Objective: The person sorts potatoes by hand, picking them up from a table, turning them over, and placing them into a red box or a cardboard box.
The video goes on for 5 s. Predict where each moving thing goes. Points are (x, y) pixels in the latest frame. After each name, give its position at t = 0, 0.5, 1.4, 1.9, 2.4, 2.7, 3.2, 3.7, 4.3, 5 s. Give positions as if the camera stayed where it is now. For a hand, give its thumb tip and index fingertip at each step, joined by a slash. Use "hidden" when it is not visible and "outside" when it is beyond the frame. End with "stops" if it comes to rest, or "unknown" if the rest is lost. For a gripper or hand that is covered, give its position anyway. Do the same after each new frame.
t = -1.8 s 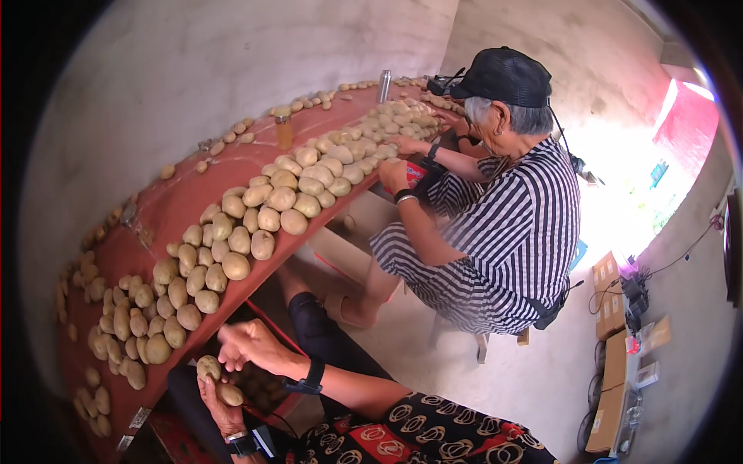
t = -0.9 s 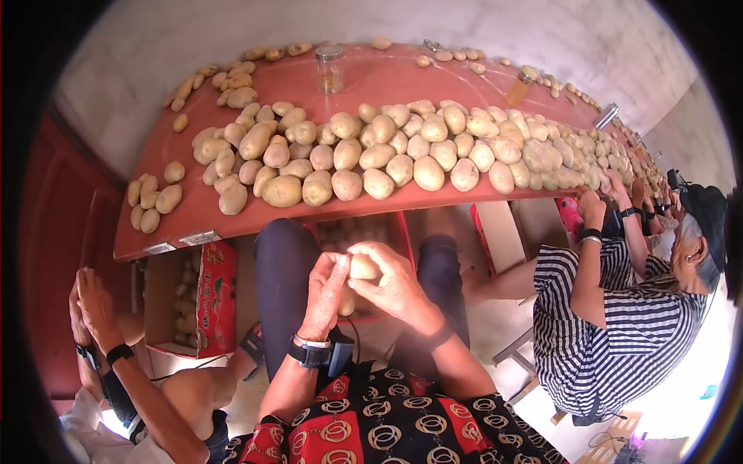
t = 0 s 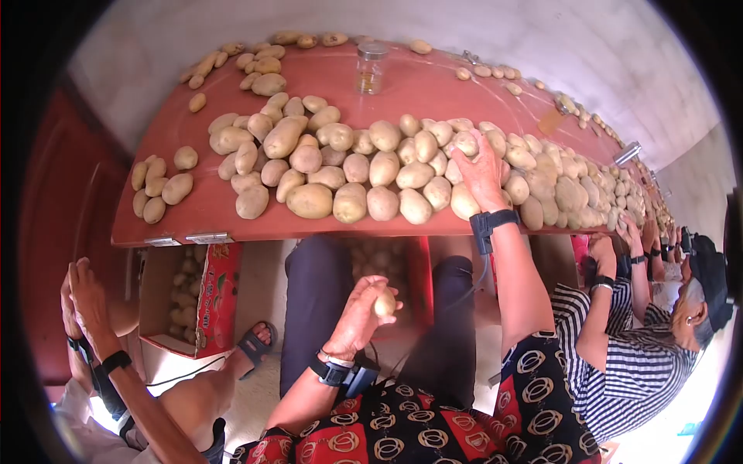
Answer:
smooth oblong yellow potato: (384, 304) (380, 289) (433, 264) (466, 174) (476, 175) stops
left hand: (380, 284)/(385, 280) (390, 293)/(380, 269) (390, 289)/(390, 275) (388, 289)/(389, 281) (417, 307)/(416, 294) (432, 321)/(437, 308) (434, 323)/(439, 318) (324, 263)/(323, 249) (278, 244)/(276, 238) (265, 243)/(265, 237)
right hand: (449, 149)/(470, 131) (446, 156)/(471, 129) (428, 271)/(434, 250) (482, 187)/(482, 176) (482, 191)/(477, 188) (439, 208)/(431, 210) (400, 252)/(402, 248) (429, 270)/(425, 268) (381, 289)/(382, 287) (337, 284)/(339, 289)

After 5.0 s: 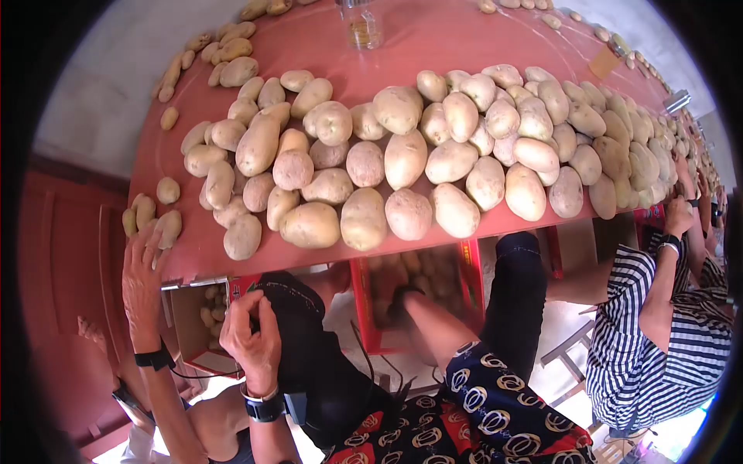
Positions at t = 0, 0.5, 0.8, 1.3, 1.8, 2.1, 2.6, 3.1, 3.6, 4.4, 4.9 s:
plump pale oval potato: hidden hidden hidden hidden hidden (395, 290) (425, 288) (414, 284) (456, 235) (498, 151) (501, 156)
left hand: (261, 302)/(258, 296) (261, 296)/(258, 290) (262, 296)/(259, 289) (258, 293)/(257, 288) (277, 293)/(275, 290) (320, 294)/(315, 288) (434, 340)/(428, 289) (415, 330)/(411, 295) (397, 306)/(396, 271) (314, 286)/(310, 273) (217, 319)/(225, 320)
right hand: (375, 278)/(378, 281) (367, 270)/(373, 265) (362, 260)/(364, 253) (370, 267)/(372, 259) (396, 300)/(403, 285) (401, 283)/(391, 287) (452, 269)/(411, 291) (421, 303)/(409, 281) (456, 267)/(468, 226) (499, 193)/(503, 180) (430, 265)/(433, 255)

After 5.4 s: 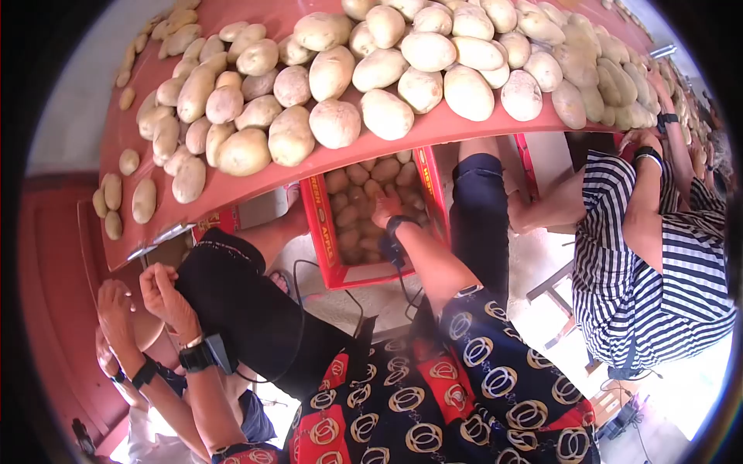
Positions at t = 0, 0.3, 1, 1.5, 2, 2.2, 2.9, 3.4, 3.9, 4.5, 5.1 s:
round beige potato: hidden hidden (346, 233) (307, 181) (271, 169) (283, 169) (323, 41) (343, 16) (349, 3) stops
left hand: (157, 266)/(162, 268) (159, 262)/(164, 266) (171, 245)/(173, 248) (315, 230)/(282, 179) (266, 207)/(226, 179) (289, 209)/(248, 174) (354, 42)/(314, 14) (353, 15)/outside (254, 49)/(253, 37) (237, 114)/(240, 100) (195, 83)/(193, 71)
right hand: (373, 209)/(379, 192) (362, 187)/(367, 188) (337, 241)/(336, 229) (290, 208)/(278, 179) (470, 57)/(469, 35) (516, 56)/(519, 37) (504, 69)/(508, 51) (503, 69)/(508, 50) (503, 67)/(507, 49) (503, 68)/(507, 48) outside

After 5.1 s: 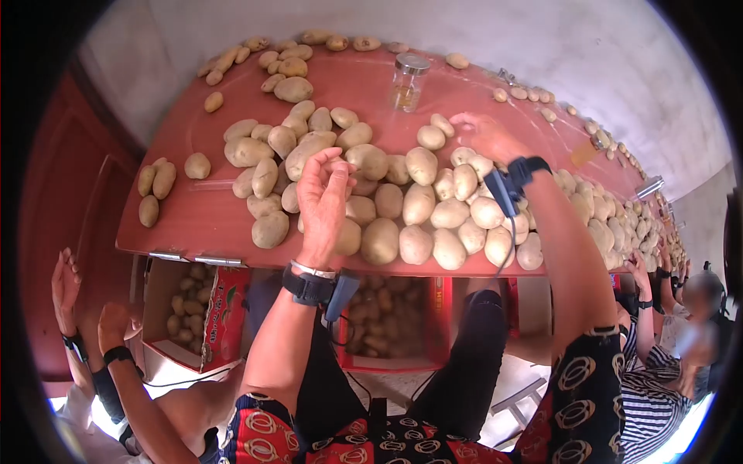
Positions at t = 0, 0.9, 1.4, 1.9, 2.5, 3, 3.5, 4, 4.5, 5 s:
round beige potato: (431, 137) (435, 120) (381, 193) (382, 195) (377, 193) stops
oval yellowish potato: (441, 124) hidden hidden (439, 125) (457, 98) (424, 326) (430, 316) (467, 221) (463, 228) (463, 228)
left hand: (344, 165)/(343, 152) (303, 161)/(303, 152) (372, 210)/(383, 175) (375, 216)/(391, 174) (376, 209)/(386, 166) (428, 346)/(436, 312) (444, 333)/(433, 306) (487, 238)/(460, 216) (439, 256)/(431, 238) (295, 271)/(292, 262)
right hand: (460, 138)/(452, 118) (421, 113)/(425, 111) (395, 137)/(392, 122) (436, 137)/(441, 116) (457, 94)/(458, 94) (438, 313)/(427, 316) (456, 323)/(444, 318) (458, 322)/(450, 317) (460, 317)/(450, 311) (458, 315)/(451, 310)

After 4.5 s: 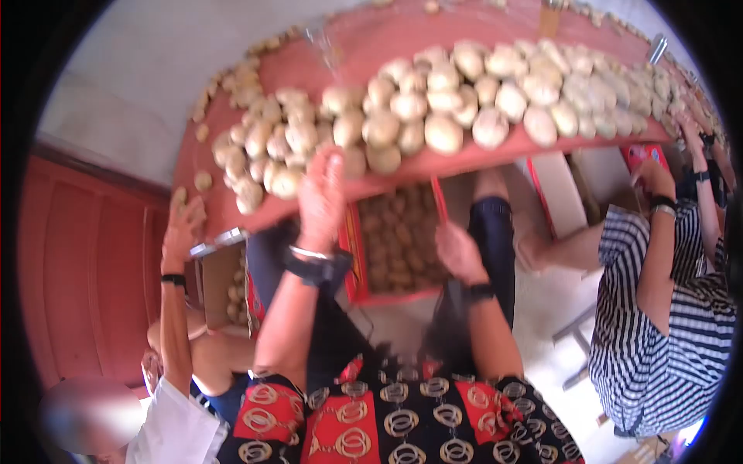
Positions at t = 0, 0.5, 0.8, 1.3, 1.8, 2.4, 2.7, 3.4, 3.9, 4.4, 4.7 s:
elongated pale potato: hidden hidden hidden hidden hidden (385, 276) (351, 244) (352, 198) (349, 103) (360, 108) (360, 108)
left hand: (337, 159)/(334, 149) (253, 216)/(252, 211) (263, 214)/(261, 211) (245, 223)/(245, 223) (243, 221)/(244, 222) (249, 219)/(249, 217) (274, 215)/(272, 213) (358, 210)/(336, 181) (364, 113)/(334, 100) (351, 111)/(331, 103) (277, 169)/(275, 164)
right hand: (453, 226)/(446, 223) (452, 225)/(447, 222) (415, 230)/(412, 228) (387, 287)/(392, 280) (394, 287)/(399, 273) (387, 276)/(390, 267) (364, 234)/(348, 237) (387, 217)/(378, 204) (454, 222)/(444, 216) (461, 212)/(450, 203) (490, 201)/(476, 194)

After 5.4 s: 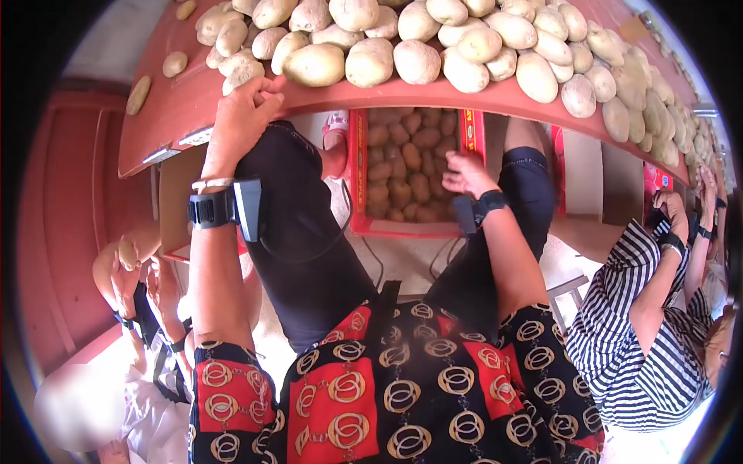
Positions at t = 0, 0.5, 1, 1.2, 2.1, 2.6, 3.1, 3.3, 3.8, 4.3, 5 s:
oval beige potato: hidden hidden hidden (418, 172) (514, 147) (481, 141) (446, 137) (418, 65) (428, 33) stops
left hand: (278, 97)/(274, 91) (276, 95)/(273, 92) (283, 85)/(280, 81) (280, 82)/(276, 77) (283, 76)/(280, 71) (389, 128)/(386, 104) (460, 162)/(458, 116) (439, 86)/(411, 50) (424, 48)/(398, 4) (309, 51)/(297, 37) (305, 57)/(302, 45)
right hand: (446, 156)/(448, 155) (430, 182)/(430, 185) (428, 173)/(439, 170) (423, 162)/(424, 168) (537, 141)/(507, 130) (505, 150)/(491, 124) (472, 153)/(463, 134) (480, 167)/(471, 153) (496, 166)/(487, 150) (513, 163)/(501, 147) (417, 208)/(423, 200)

